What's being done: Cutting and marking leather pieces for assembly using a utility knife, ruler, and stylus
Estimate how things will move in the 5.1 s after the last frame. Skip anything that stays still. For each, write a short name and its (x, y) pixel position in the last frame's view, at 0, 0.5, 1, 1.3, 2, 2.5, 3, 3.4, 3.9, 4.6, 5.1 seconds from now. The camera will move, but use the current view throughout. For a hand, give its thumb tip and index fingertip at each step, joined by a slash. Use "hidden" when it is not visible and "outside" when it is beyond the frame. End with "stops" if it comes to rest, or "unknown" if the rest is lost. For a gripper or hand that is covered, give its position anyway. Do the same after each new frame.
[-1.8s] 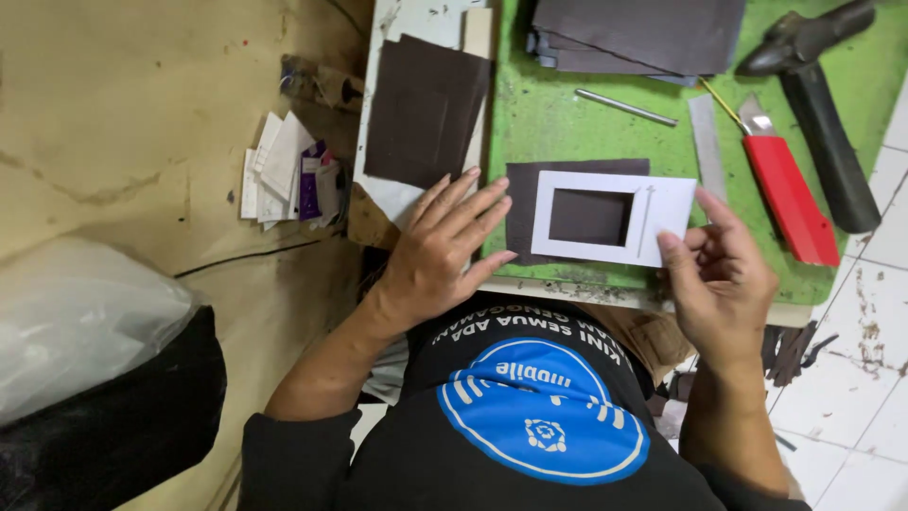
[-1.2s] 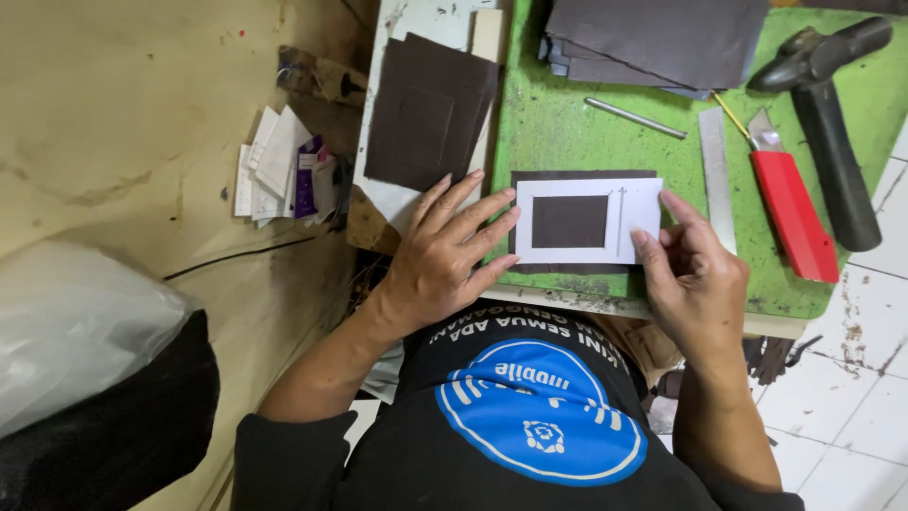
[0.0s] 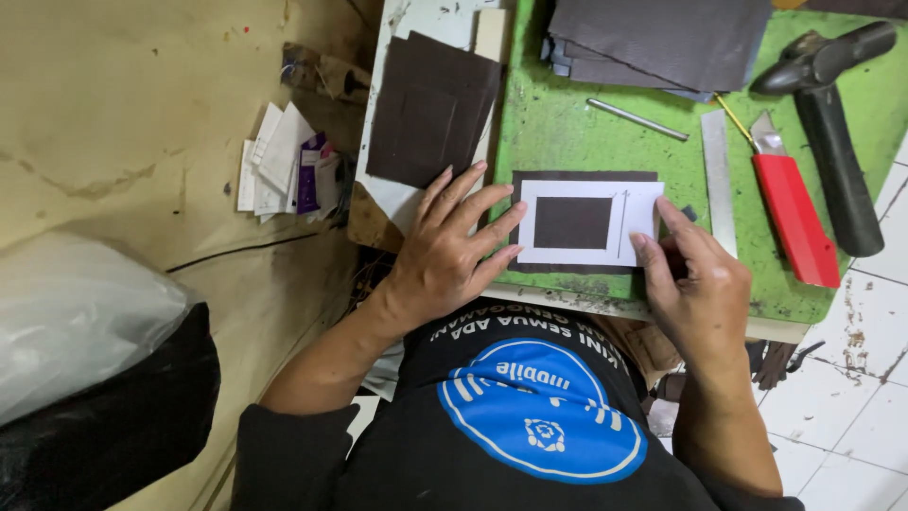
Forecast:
thin brass stylus: (736, 121) (736, 121) (736, 121) (736, 121) (736, 121) (736, 121) (736, 121) (722, 110) (711, 148) (690, 218) (764, 204)
left hand: (518, 247)/(525, 210) (519, 245)/(523, 207) (518, 245)/(525, 208) (519, 245)/(526, 209) (523, 245)/(527, 208) (582, 254)/(573, 206) (603, 267)/(631, 213) (599, 264)/(628, 213) (601, 265)/(631, 213) (611, 255)/(625, 212) (615, 253)/(625, 210)
right hand: (639, 238)/(660, 202) (639, 236)/(661, 202) (640, 237)/(660, 203) (640, 237)/(661, 204) (638, 236)/(651, 205) (632, 239)/(641, 208) (772, 154)/(770, 139) (768, 140)/(763, 133) (773, 134)/(766, 131) (692, 219)/(679, 215) (767, 202)/(761, 187)

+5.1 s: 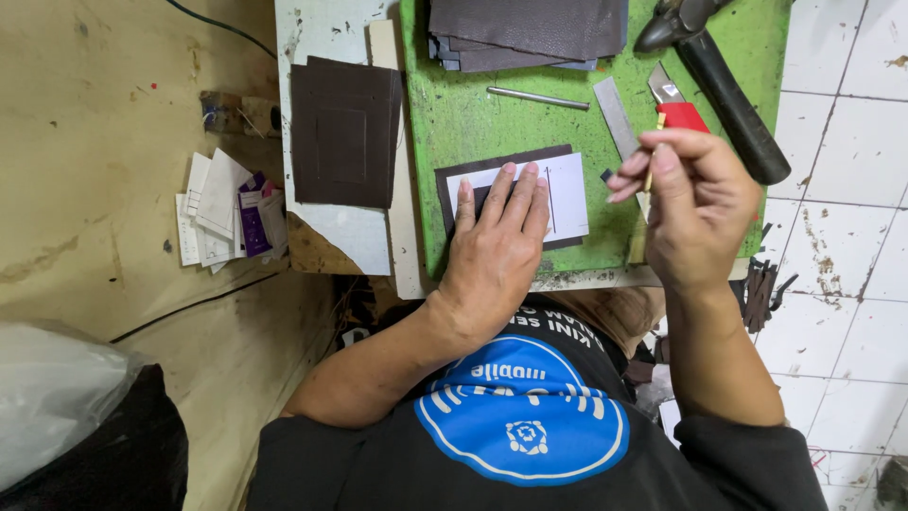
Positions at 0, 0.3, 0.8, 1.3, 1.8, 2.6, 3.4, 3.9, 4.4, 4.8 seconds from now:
thin brass stylus: (654, 153) (662, 192) (601, 184) (581, 182) (578, 244) (590, 232) (589, 158) (618, 166) (511, 184) (509, 181)
left hand: (545, 230)/(542, 187) (544, 231)/(542, 187) (544, 232)/(544, 188) (546, 232)/(544, 190) (544, 230)/(542, 187) (545, 230)/(543, 188) (545, 232)/(543, 187) (499, 247)/(480, 184) (494, 248)/(466, 217) (493, 248)/(465, 217)
right hand: (655, 151)/(649, 138) (613, 176)/(602, 162) (590, 181)/(576, 175) (565, 188)/(560, 190) (579, 253)/(566, 250) (580, 234)/(575, 234) (592, 149)/(583, 152) (632, 157)/(609, 158) (507, 180)/(500, 181) (496, 179)/(488, 181)

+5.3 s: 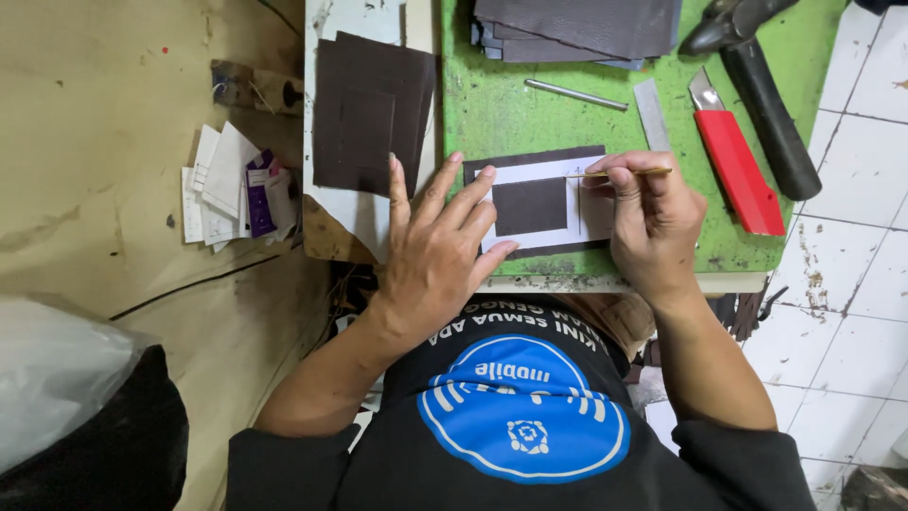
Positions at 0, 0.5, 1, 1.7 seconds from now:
thin brass stylus: (620, 173) (611, 207) (615, 243) (540, 250)
left hand: (517, 243)/(492, 212) (519, 243)/(507, 184) (517, 244)/(496, 198) (511, 243)/(491, 210)
right hand: (619, 164)/(613, 173) (607, 199)/(603, 203) (616, 245)/(609, 245) (543, 253)/(532, 251)

